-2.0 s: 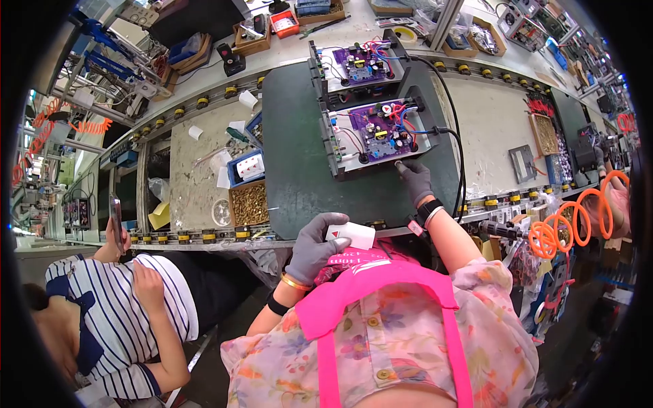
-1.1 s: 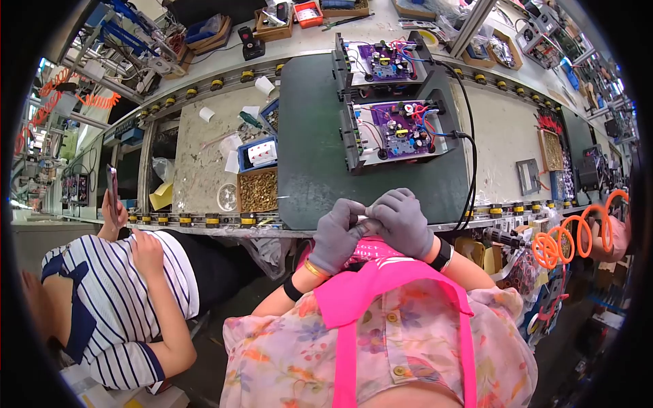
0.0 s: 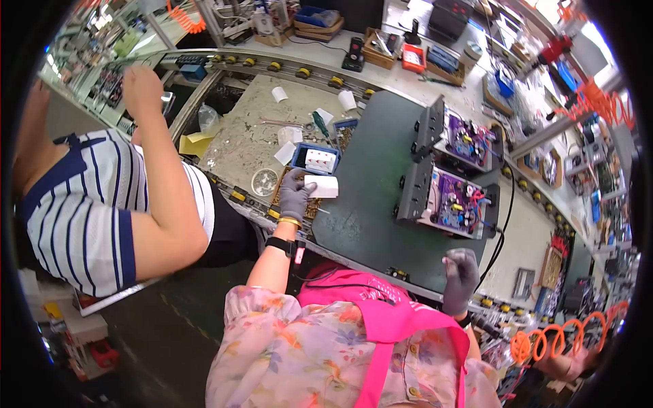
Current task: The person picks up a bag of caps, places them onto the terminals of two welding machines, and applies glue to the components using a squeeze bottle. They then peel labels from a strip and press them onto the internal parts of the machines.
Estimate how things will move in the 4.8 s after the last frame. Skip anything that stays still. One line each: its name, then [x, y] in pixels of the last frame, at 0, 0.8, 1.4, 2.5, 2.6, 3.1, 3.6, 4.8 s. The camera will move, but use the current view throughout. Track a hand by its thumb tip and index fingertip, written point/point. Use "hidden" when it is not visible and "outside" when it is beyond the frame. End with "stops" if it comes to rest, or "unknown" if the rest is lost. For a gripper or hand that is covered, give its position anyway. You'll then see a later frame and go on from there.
white sticker backing sheet: [321, 187] [310, 158] stops
open welding machine with purple circuit board: [449, 201] [449, 201] [450, 204] [393, 232] [392, 231] [384, 228] [378, 222] [408, 186]
open welding machine with purple circuit board: [456, 140] [456, 140] [456, 140] [454, 143] [454, 143] [450, 140] [465, 140] [456, 200]
red triangle sticker: [445, 260] [422, 247] [467, 240] hidden hidden hidden hidden hidden
left hand: [315, 184]/[305, 172] [300, 157]/[284, 144] [411, 222]/[404, 189] [350, 246]/[346, 223] [350, 246]/[347, 223] [346, 242]/[345, 221] [342, 229]/[342, 211] [390, 143]/[387, 137]
right hand: [448, 262]/[450, 262] [427, 247]/[429, 248] [470, 243]/[471, 241] [463, 171]/[462, 173] [463, 170]/[462, 172] [466, 180]/[466, 180] [486, 187]/[490, 169] [469, 246]/[471, 239]

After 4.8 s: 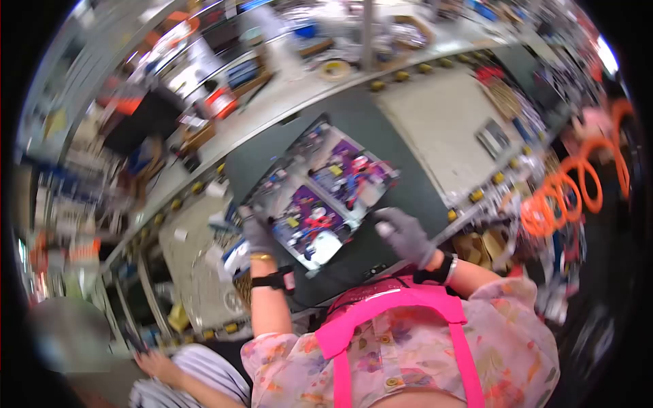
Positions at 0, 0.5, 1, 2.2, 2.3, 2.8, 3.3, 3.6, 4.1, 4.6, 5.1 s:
long barcode label strip: hidden hidden hidden [510, 227] [509, 226] [531, 216] [521, 305] [472, 325] [356, 346] [329, 334] [313, 350]
pink binder clip: hidden hidden hidden hidden hidden hidden [525, 300] [459, 315] [288, 361] [267, 341] [274, 363]
left hand: [254, 209]/[251, 201] [238, 222]/[240, 214] [259, 257]/[263, 244] [299, 286]/[295, 275] [303, 284]/[299, 274] [313, 286]/[311, 274] [521, 337]/[524, 294] [480, 326]/[474, 295] [324, 358]/[337, 330] [315, 337]/[308, 324] [287, 356]/[287, 334]
right hand: [380, 225]/[377, 214] [482, 261]/[481, 252] [544, 202]/[546, 196] [524, 211]/[522, 204] [524, 214]/[522, 204] [550, 214]/[548, 201] [533, 317]/[531, 310] [497, 332]/[485, 326] [407, 326]/[378, 325] [355, 334]/[345, 331] [340, 323]/[333, 322]

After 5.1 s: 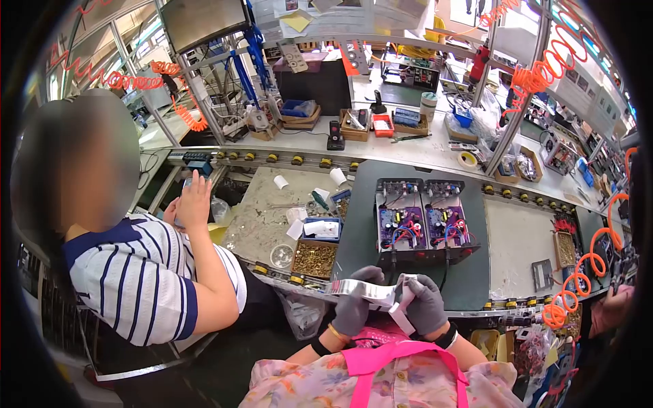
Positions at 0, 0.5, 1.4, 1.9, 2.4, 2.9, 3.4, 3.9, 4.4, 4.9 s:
long barcode label strip: [377, 294] [380, 298] [392, 291] [392, 284] [396, 282] [398, 287] [398, 287] [398, 288] [427, 298] [450, 299]
pink binder clip: [336, 286] [344, 274] [382, 283] [381, 274] [383, 273] [386, 273] [386, 273] [385, 274] [418, 281] [438, 274]
left hand: [359, 282]/[370, 268] [372, 283]/[372, 275] [399, 293]/[393, 284] [397, 281]/[393, 276] [395, 274]/[392, 271] [396, 277]/[393, 271] [397, 276]/[394, 271] [396, 276]/[393, 270] [430, 286]/[428, 280] [448, 280]/[448, 275]
right hand: [414, 283]/[411, 279] [413, 288]/[408, 284] [407, 288]/[406, 275] [408, 278]/[404, 273] [406, 255]/[404, 256] [407, 255]/[404, 256] [407, 254]/[404, 257] [408, 256]/[404, 260] [441, 277]/[439, 274] [464, 272]/[458, 271]

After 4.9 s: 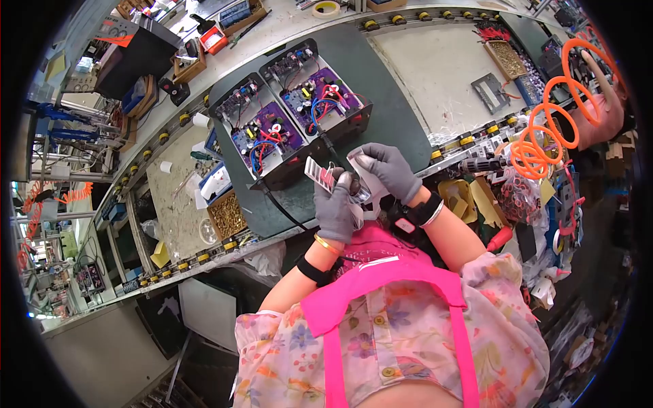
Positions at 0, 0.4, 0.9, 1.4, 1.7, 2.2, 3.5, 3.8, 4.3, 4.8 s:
long barcode label strip: [359, 199] [356, 199] [357, 197] [356, 198] [346, 200] [337, 233] [289, 234] [326, 260] [356, 262] [538, 224]
pink binder clip: [325, 176] [321, 167] [322, 166] [322, 165] [314, 172] [338, 201] [420, 243] [367, 205] [366, 225] [603, 194]
left hand: [343, 176]/[341, 169] [337, 165]/[335, 160] [339, 163]/[335, 158] [338, 163]/[334, 158] [327, 169]/[333, 162] [350, 213]/[362, 215] [217, 188]/[258, 176] [305, 220]/[343, 177] [330, 219]/[375, 177] [443, 243]/[444, 261]
right hand: [358, 157]/[352, 157] [346, 134]/[341, 135] [345, 128]/[339, 131] [342, 128]/[340, 131] [374, 161]/[365, 176] [353, 206]/[343, 184] [427, 245]/[426, 230] [390, 212]/[379, 201] [380, 237]/[379, 215] [606, 200]/[602, 193]

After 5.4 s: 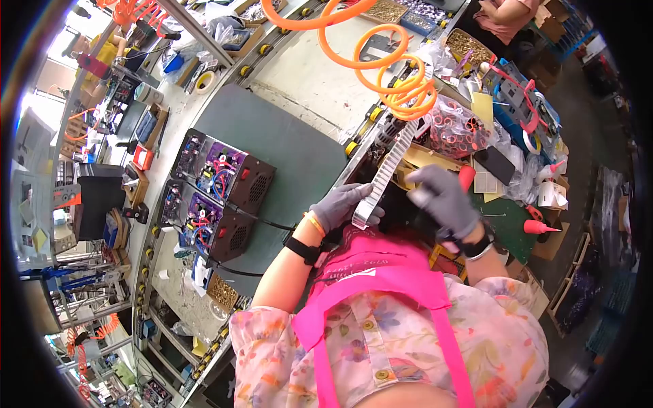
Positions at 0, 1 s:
long barcode label strip: [390, 165] [338, 191]
left hand: [368, 193]/[378, 198] [307, 228]/[314, 232]
right hand: [418, 190]/[412, 172] [322, 228]/[317, 218]

